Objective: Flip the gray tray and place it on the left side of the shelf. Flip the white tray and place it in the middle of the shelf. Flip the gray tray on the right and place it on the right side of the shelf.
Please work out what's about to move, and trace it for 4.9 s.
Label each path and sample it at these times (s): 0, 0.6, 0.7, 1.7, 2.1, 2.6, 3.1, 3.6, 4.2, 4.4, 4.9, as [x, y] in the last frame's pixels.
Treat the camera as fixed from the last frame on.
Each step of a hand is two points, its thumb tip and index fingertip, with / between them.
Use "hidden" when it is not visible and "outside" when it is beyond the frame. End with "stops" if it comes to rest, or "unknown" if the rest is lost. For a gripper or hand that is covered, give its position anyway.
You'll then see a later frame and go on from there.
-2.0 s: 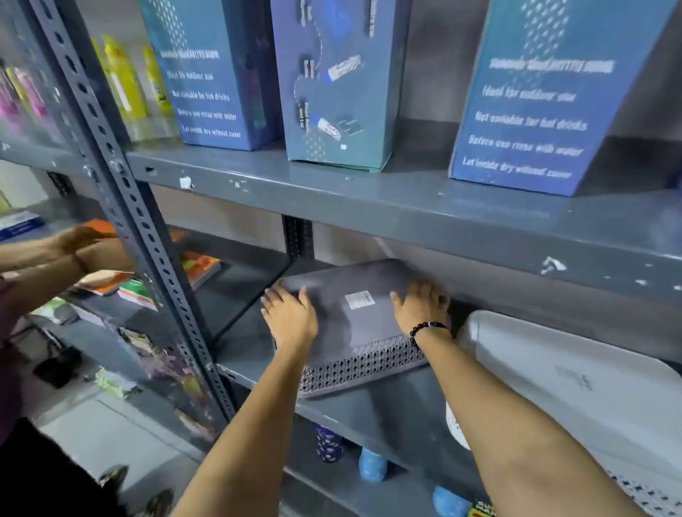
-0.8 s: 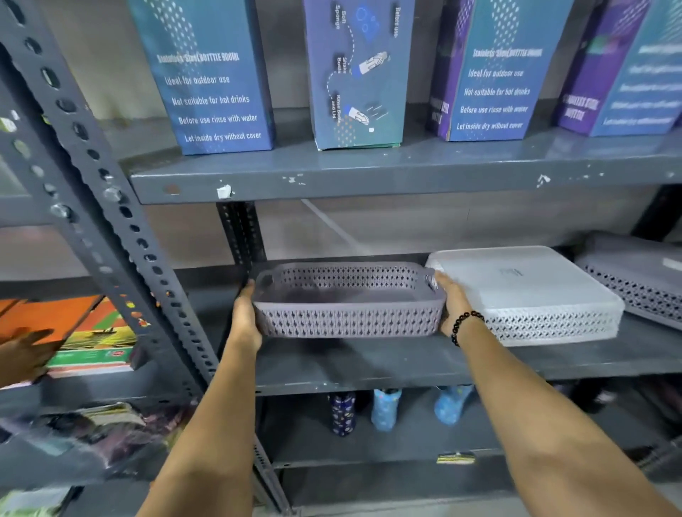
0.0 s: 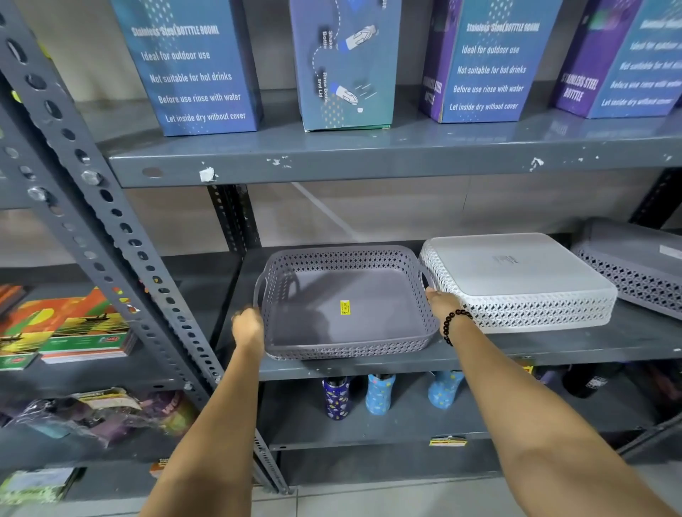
white perforated plastic tray: [516, 279] [516, 279] [516, 279] [520, 239] [528, 275] [504, 292] [525, 291] [519, 288] stops
gray perforated plastic tray: [641, 267] [641, 267] [641, 267] [641, 267] [641, 267] [641, 267] [641, 267] [641, 267] outside outside outside
left hand: [254, 312]/[263, 312] [376, 259]/[370, 258] [414, 254]/[409, 256] [439, 222]/[434, 231] [441, 247]/[435, 264] unknown
right hand: [428, 288]/[430, 301] [478, 260]/[475, 255] [510, 257]/[507, 254] [626, 219]/[594, 235] [618, 250]/[594, 258] [605, 289]/[594, 292] [610, 293]/[599, 297] [638, 277]/[621, 280] outside outside outside

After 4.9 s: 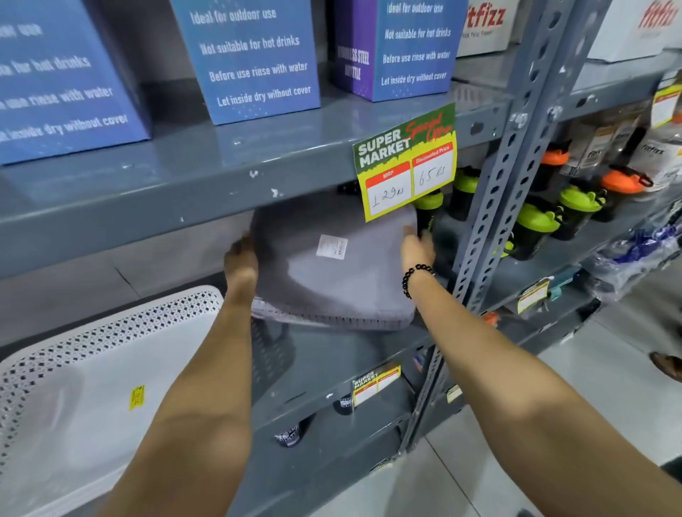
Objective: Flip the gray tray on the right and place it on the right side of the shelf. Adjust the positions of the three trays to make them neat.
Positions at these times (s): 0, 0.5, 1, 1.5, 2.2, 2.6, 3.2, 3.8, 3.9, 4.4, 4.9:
gray perforated plastic tray: [332, 261] [329, 285] [333, 304] stops
left hand: [233, 235]/[243, 243] [229, 285]/[232, 297] [231, 333]/[231, 329] [225, 322]/[211, 322] outside outside outside outside outside outside outside
right hand: [411, 222]/[414, 227] [422, 247]/[420, 254] [415, 280]/[415, 281] [367, 289]/[376, 271] [223, 319]/[233, 305] [229, 326]/[235, 306] [237, 337]/[225, 307] [241, 339]/[234, 302] [239, 338]/[233, 303] [242, 346]/[233, 305] [245, 345]/[237, 308]

